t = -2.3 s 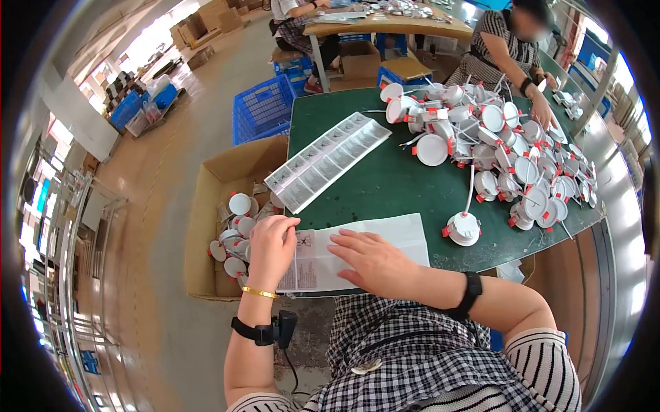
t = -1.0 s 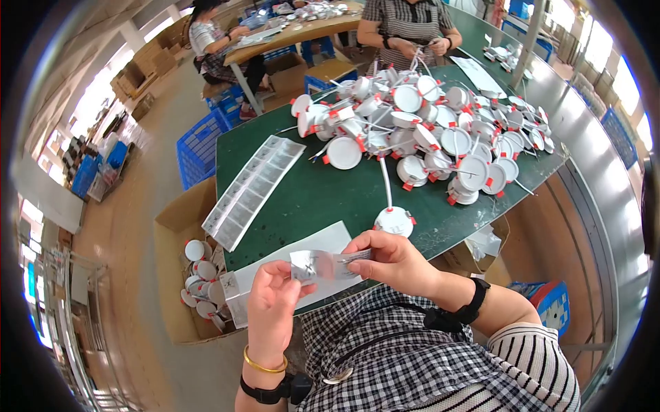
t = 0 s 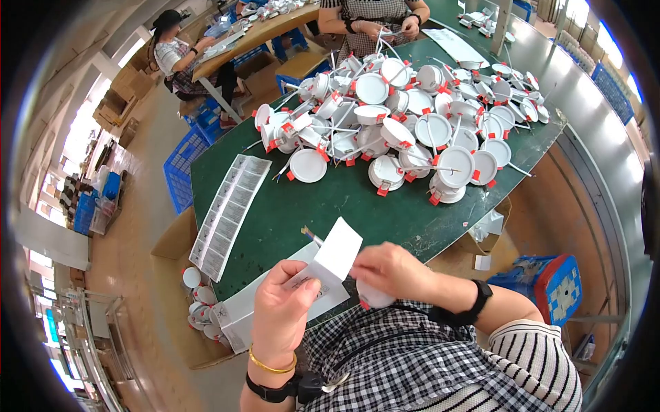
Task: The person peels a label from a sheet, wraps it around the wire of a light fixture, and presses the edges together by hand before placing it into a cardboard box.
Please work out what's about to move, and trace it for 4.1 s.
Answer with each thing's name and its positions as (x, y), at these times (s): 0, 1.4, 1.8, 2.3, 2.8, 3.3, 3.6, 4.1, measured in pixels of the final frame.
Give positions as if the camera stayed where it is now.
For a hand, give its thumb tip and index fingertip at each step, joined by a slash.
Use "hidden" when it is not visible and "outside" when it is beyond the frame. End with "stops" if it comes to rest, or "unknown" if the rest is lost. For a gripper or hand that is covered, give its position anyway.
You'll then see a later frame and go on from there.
printed silver-white label: (330, 260) hidden (339, 272) (340, 272) (345, 266) (358, 267) (362, 273) (364, 280)
round white light fixture with red clips and wire: (375, 293) (373, 319) (373, 318) (374, 315) (370, 299) (395, 288) (399, 293) (398, 299)
right hand: (355, 270)/(355, 266) (357, 299)/(360, 295) (358, 298)/(360, 295) (359, 296)/(363, 287) (357, 288)/(364, 274) (381, 269)/(382, 258) (387, 273)/(386, 265) (391, 288)/(391, 280)

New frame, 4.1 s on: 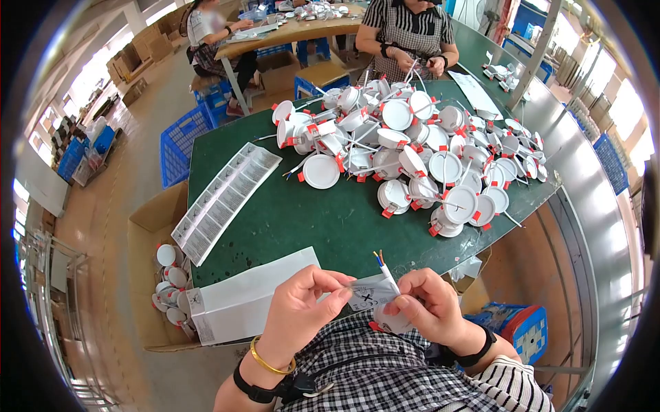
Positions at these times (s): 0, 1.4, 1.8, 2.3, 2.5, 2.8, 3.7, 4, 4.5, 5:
printed silver-white label: (371, 291) (369, 278) (368, 273) (374, 272) (374, 275) (371, 292) (346, 287) (231, 301) hidden hidden
round white light fixture with red clips and wire: (394, 316) (386, 312) (385, 310) (393, 312) (398, 313) (397, 321) (382, 315) (259, 314) hidden hidden
round white light fixture with red clips and wire: (321, 171) (321, 171) (321, 171) (321, 171) (321, 171) (321, 171) (321, 171) (321, 171) (325, 192) (362, 269)
left hand: (345, 295)/(341, 292) (350, 279)/(343, 279) (348, 273)/(331, 268) (368, 279)/(368, 288) (355, 278)/(358, 278) (379, 280)/(373, 283) (319, 312)/(322, 311) (225, 313)/(226, 305) (129, 289)/(129, 279) (344, 308)/(347, 286)
right hand: (397, 303)/(397, 295) (393, 281)/(392, 279) (393, 276)/(391, 275) (400, 275)/(397, 276) (401, 276)/(397, 276) (391, 288)/(389, 288) (368, 288)/(369, 285) (272, 290)/(264, 276) (324, 194)/(309, 182) (388, 266)/(383, 265)

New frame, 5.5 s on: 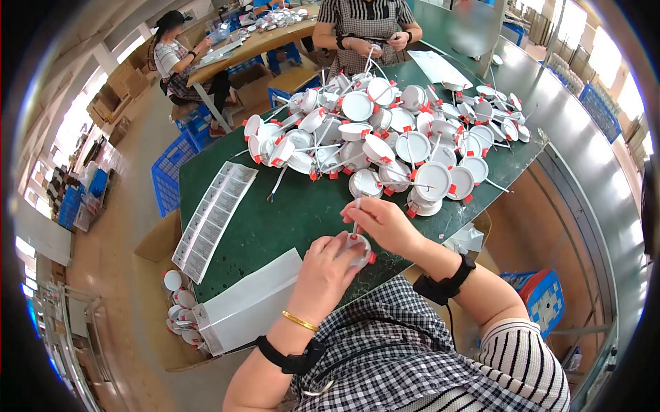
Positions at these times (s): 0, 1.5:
round white light fixture with red clips and wire: (356, 250) (325, 259)
left hand: (357, 274)/(359, 247) (190, 310)/(189, 306)
right hand: (352, 223)/(346, 219) (234, 338)/(215, 319)

